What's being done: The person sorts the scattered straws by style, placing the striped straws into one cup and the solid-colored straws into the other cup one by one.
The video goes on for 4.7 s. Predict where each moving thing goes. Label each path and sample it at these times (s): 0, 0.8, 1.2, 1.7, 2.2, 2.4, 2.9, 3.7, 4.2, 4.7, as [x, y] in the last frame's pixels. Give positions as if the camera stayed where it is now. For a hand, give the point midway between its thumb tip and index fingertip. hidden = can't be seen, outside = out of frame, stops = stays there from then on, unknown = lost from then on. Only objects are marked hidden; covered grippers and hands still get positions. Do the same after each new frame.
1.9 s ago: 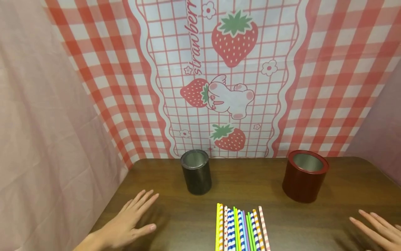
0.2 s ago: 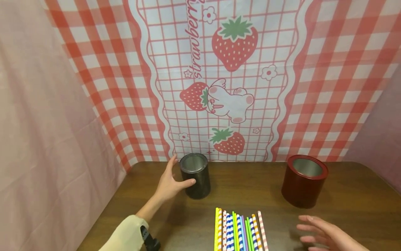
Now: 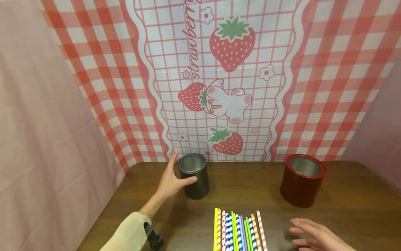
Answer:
pink and white striped straw: [262, 231] [262, 231] [262, 231] [265, 237] [267, 236] [268, 235] [273, 222] [259, 212] [233, 174] [213, 145]
right hand: [294, 221] [270, 221] [267, 220] [266, 227] [267, 224] [269, 222] [260, 204] [247, 186] [225, 151] [210, 126]

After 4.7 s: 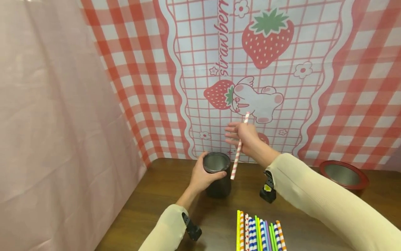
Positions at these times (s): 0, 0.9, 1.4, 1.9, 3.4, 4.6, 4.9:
pink and white striped straw: [240, 146] [227, 145] [225, 150] [222, 161] [223, 157] stops
orange and white striped straw: [281, 236] [281, 236] [281, 236] [281, 236] [281, 236] [287, 245] [289, 246]
right hand: [236, 126] [225, 125] [223, 135] [220, 144] [273, 177] [284, 226] [286, 227]

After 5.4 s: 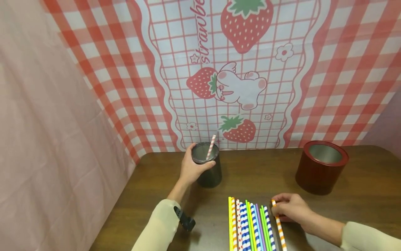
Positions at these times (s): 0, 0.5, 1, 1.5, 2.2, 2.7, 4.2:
orange and white striped straw: [279, 226] [282, 223] [284, 217] [260, 200] [226, 157] [218, 130] [210, 146]
right hand: [276, 206] [273, 202] [269, 187] [250, 157] [224, 125] [226, 102] [225, 132]

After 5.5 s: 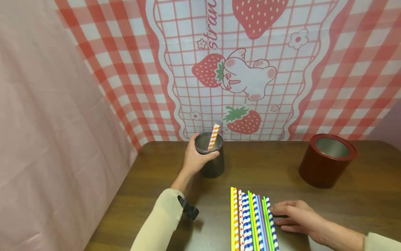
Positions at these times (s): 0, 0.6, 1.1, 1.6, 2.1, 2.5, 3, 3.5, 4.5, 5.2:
navy and white striped straw: [272, 224] [278, 228] [281, 229] [282, 228] [283, 227] [275, 213] [250, 167] [232, 129] [223, 127] [216, 138]
right hand: [274, 206] [275, 218] [277, 219] [277, 218] [278, 215] [271, 193] [253, 148] [240, 118] [228, 121] [225, 130]

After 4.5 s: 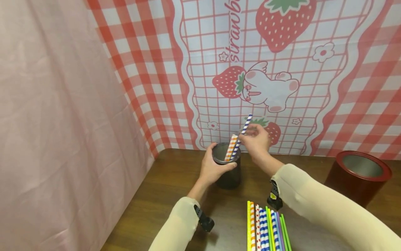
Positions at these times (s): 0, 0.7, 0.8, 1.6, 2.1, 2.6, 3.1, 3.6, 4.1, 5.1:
navy and white striped straw: [241, 137] [234, 147] stops
blue and white striped straw: [275, 231] [275, 231] [275, 231] [275, 231] [275, 231] [275, 231] [280, 243] [283, 243] [284, 240] [259, 165]
right hand: [246, 131] [243, 140] [243, 140] [262, 164] [276, 198] [278, 216] [276, 217] [275, 218] [274, 208] [270, 129]

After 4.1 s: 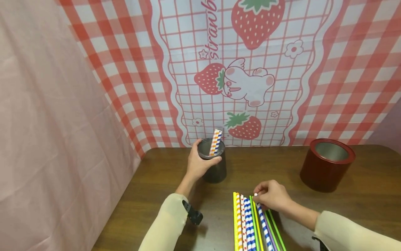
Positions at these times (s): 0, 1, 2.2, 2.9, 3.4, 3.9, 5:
blue and white striped straw: [264, 223] [239, 156] [228, 127] [222, 137] [217, 142] stops
right hand: [257, 197] [250, 123] [243, 104] [230, 121] [223, 129] [222, 131] [249, 171]

